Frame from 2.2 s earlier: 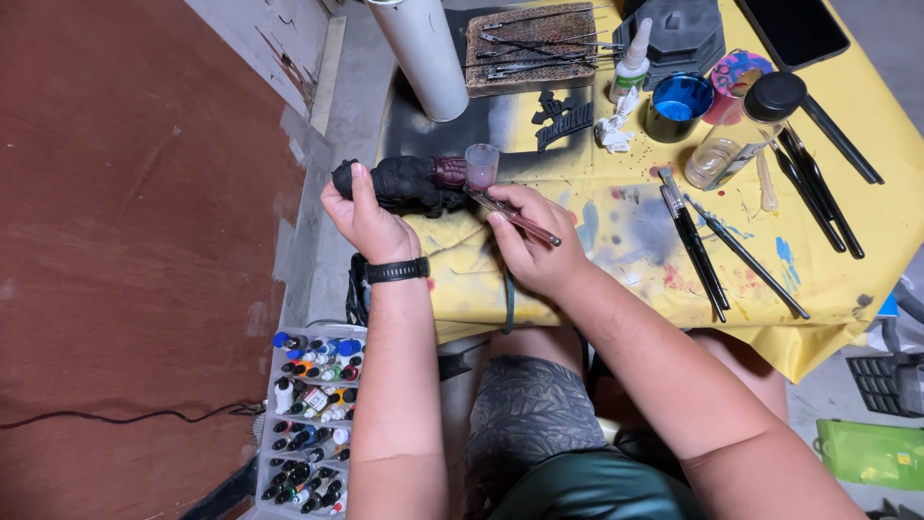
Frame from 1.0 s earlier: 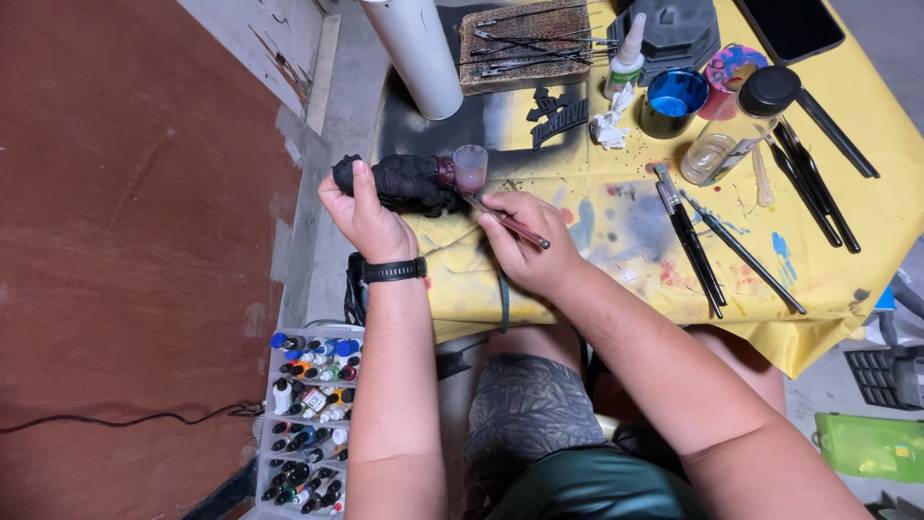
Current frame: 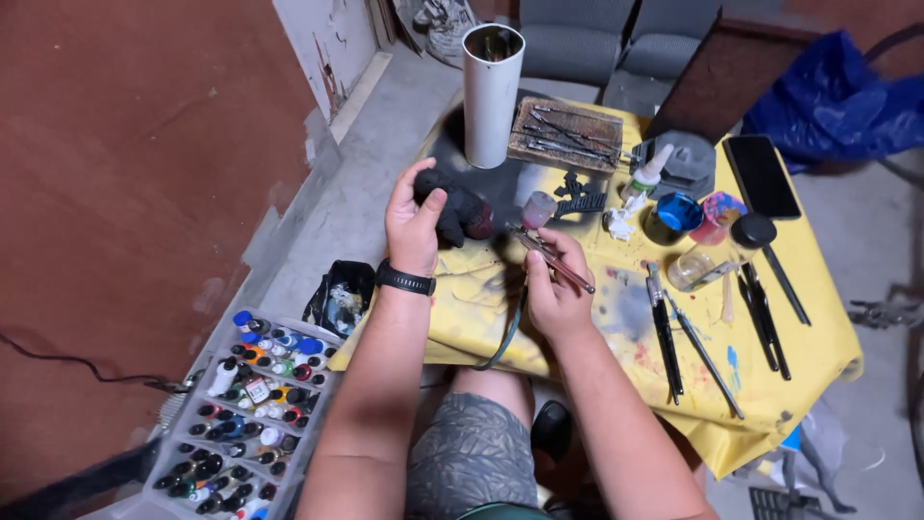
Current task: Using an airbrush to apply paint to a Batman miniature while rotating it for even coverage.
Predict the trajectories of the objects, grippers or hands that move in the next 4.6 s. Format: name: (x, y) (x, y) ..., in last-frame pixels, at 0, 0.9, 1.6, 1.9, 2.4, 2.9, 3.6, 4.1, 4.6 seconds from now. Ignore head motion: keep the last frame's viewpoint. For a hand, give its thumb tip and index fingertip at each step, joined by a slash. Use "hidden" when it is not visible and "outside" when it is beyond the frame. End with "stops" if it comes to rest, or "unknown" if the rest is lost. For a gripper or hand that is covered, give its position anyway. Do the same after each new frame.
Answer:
black and maroon superhero bust figurine: (456, 208) (474, 198) (464, 208) (457, 207) (454, 206) (453, 203) (466, 207) (474, 199) (473, 200)
red airbrush with clear paint cup and hose: (547, 254) (558, 243) (546, 259) (526, 270) (523, 273) (522, 275) (531, 277) (528, 289) (535, 287)
left hand: (440, 186)/(425, 160) (476, 176)/(493, 145) (473, 196)/(459, 166) (463, 199)/(454, 167) (461, 200)/(453, 169) (460, 201)/(452, 169) (456, 204)/(457, 172) (468, 204)/(459, 171) (468, 206)/(459, 172)
right hand: (539, 252)/(544, 230) (552, 239)/(559, 222) (535, 254)/(539, 237) (516, 268)/(523, 248) (513, 275)/(523, 259) (510, 276)/(521, 262) (521, 276)/(529, 255) (517, 289)/(528, 274) (524, 288)/(538, 272)

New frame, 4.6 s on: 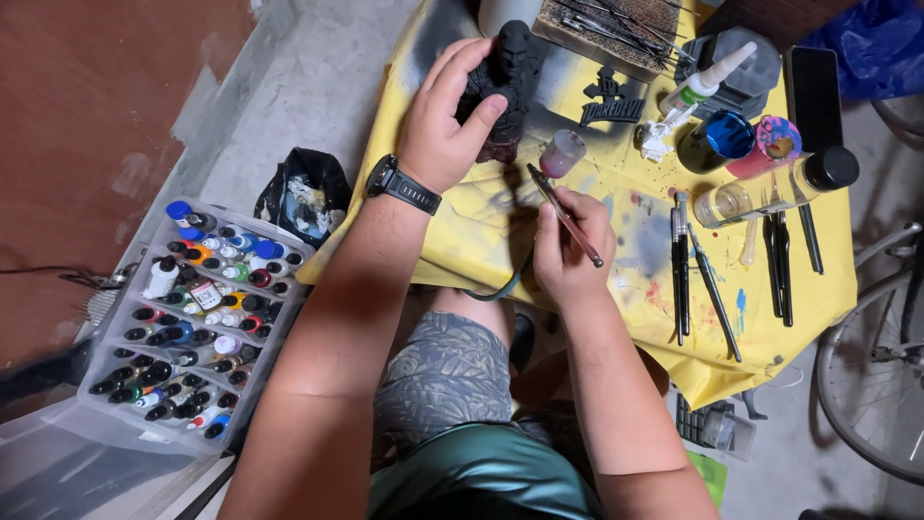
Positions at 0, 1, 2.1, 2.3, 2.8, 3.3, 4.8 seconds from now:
black and maroon superhero bust figurine: (504, 87) (479, 88) (452, 63) (458, 67) (454, 68) (447, 70) (443, 87)
red airbrush with clear paint cup and hose: (562, 211) (604, 201) (621, 205) (615, 205) (613, 198) (589, 226) (631, 256)
left hand: (497, 94)/(491, 41) (446, 86)/(443, 36) (405, 41)/(410, 26) (410, 44)/(413, 31) (410, 45)/(416, 32) (400, 38)/(412, 25) (429, 64)/(440, 46)
right hand: (548, 211)/(568, 193) (595, 190)/(616, 169) (611, 198)/(609, 180) (604, 201)/(592, 185) (601, 196)/(591, 181) (579, 207)/(558, 205) (610, 259)/(602, 250)

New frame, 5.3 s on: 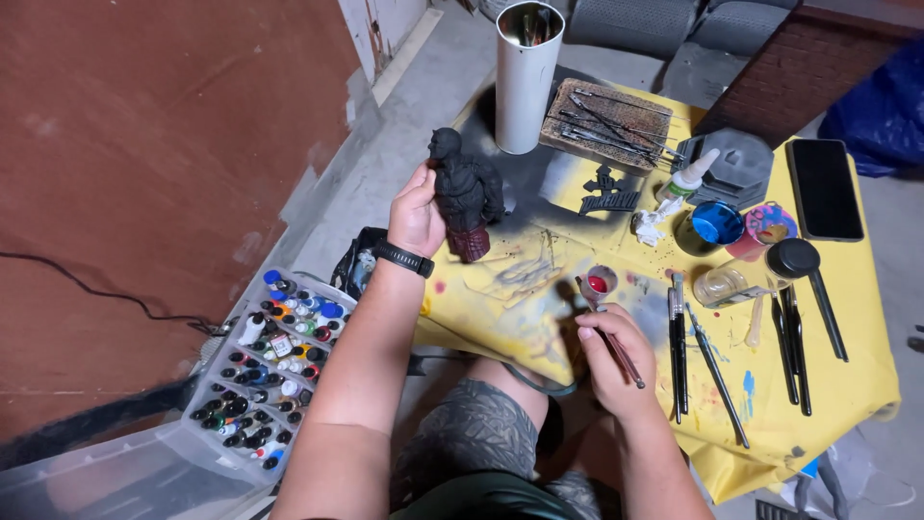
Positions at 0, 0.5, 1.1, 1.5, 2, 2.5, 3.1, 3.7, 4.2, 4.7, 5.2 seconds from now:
black and maroon superhero bust figurine: (465, 194) (468, 198) (479, 184) (484, 185) (484, 185) (483, 185) (482, 185) (483, 185) (482, 184) (492, 202) (490, 191)
left hand: (433, 170)/(441, 150) (434, 173)/(440, 151) (445, 172)/(447, 157) (457, 176)/(455, 156) (456, 176)/(454, 156) (455, 175)/(453, 156) (454, 175)/(453, 157) (454, 175)/(453, 157) (453, 175)/(453, 156) (468, 188)/(469, 164) (468, 187)/(465, 156)

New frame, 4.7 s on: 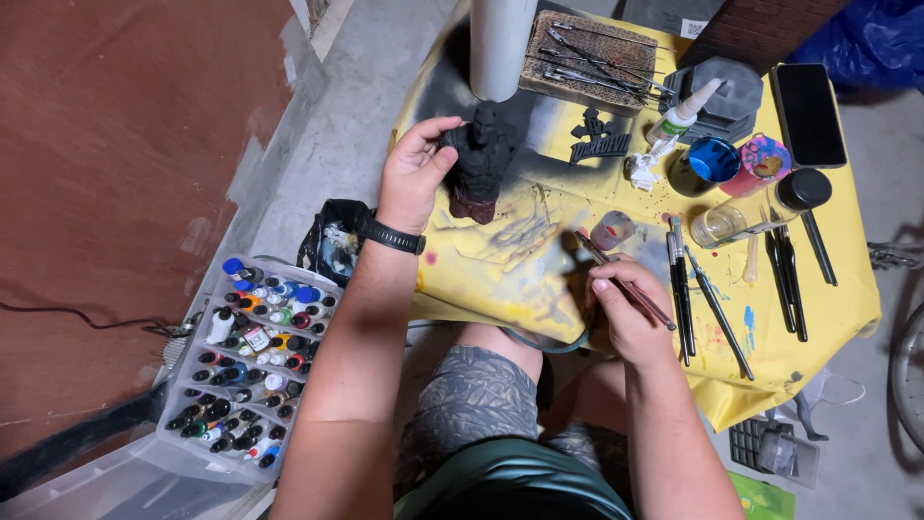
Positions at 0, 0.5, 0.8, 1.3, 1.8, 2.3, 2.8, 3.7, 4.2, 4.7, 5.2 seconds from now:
black and maroon superhero bust figurine: (481, 159) (478, 146) (478, 141) (476, 138) (476, 143) (482, 147) (467, 161) (484, 199) (479, 197) (474, 192) (473, 192)
red airbrush with clear paint cup and hose: (619, 277) (620, 277) (616, 281) (623, 286) (625, 284) (625, 284) (628, 279) (619, 197) (603, 206) (591, 208) (599, 205)
left hand: (452, 145)/(451, 116) (453, 144)/(446, 107) (471, 155)/(445, 102) (469, 155)/(441, 101) (465, 153)/(441, 106) (470, 160)/(448, 106) (447, 149)/(443, 106) (464, 175)/(479, 151) (468, 166)/(486, 157) stops
right hand: (598, 282)/(594, 276) (598, 282)/(593, 274) (592, 282)/(589, 273) (597, 281)/(592, 278) (600, 279)/(595, 276) (603, 278)/(598, 277) (609, 276)/(600, 267) (606, 188)/(614, 168) (593, 199)/(600, 181) (582, 199)/(589, 187) (587, 197)/(597, 184)

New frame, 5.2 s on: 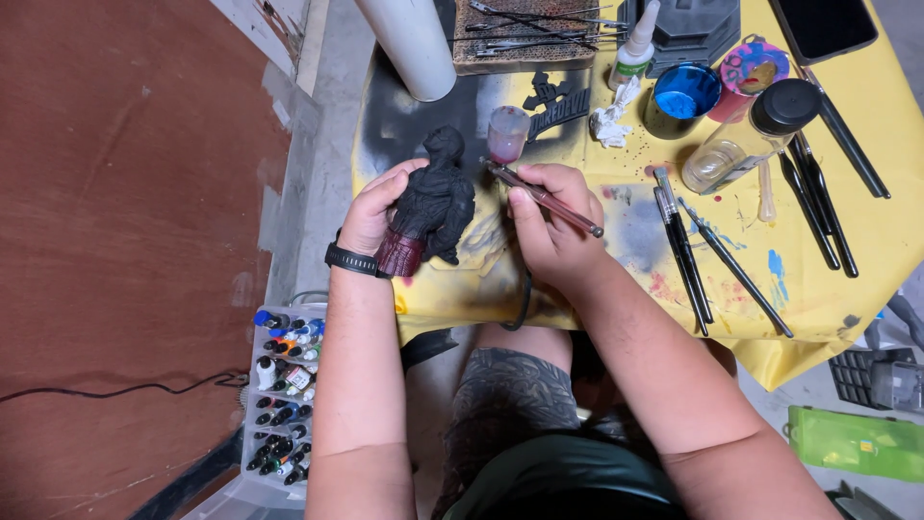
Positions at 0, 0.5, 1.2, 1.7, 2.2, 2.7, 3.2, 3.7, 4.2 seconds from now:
left hand: (410, 173)/(427, 161) (409, 172)/(429, 160) (410, 173)/(428, 162) (409, 173)/(427, 163) (410, 174)/(427, 162) (410, 174)/(428, 163) (409, 175)/(427, 163) (411, 181)/(432, 164) (407, 194)/(430, 153)
right hand: (521, 187)/(527, 171) (514, 193)/(519, 178) (519, 186)/(525, 174) (514, 193)/(519, 179) (517, 190)/(523, 175) (519, 188)/(524, 176) (515, 191)/(521, 178) (527, 186)/(530, 166) (529, 179)/(531, 152)

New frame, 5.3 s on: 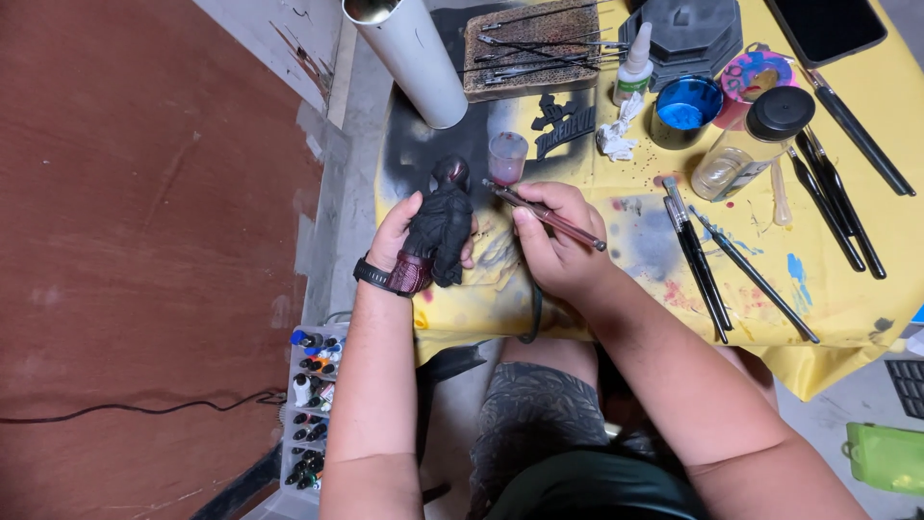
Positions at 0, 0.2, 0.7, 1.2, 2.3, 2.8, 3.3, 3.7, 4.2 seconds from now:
black and maroon superhero bust figurine: (437, 225) (439, 226) (439, 225) (439, 227) (440, 228) (441, 216) (446, 203) (455, 199) (441, 201)
red airbrush with clear paint cup and hose: (537, 211) (527, 220) (535, 214) (535, 217) (547, 211) (557, 198) (560, 189) (528, 189) (514, 213)
left hand: (415, 198)/(470, 221) (416, 193)/(471, 220) (416, 193)/(470, 221) (419, 196)/(470, 217) (424, 200)/(467, 207) (421, 224)/(415, 166) (438, 210)/(407, 165) (433, 204)/(408, 167) (486, 224)/(402, 171)
right hand: (523, 204)/(524, 188) (516, 213)/(518, 198) (524, 210)/(528, 198) (526, 210)/(529, 198) (533, 203)/(537, 187) (544, 193)/(547, 168) (544, 186)/(547, 165) (511, 187)/(498, 168) (494, 211)/(479, 194)

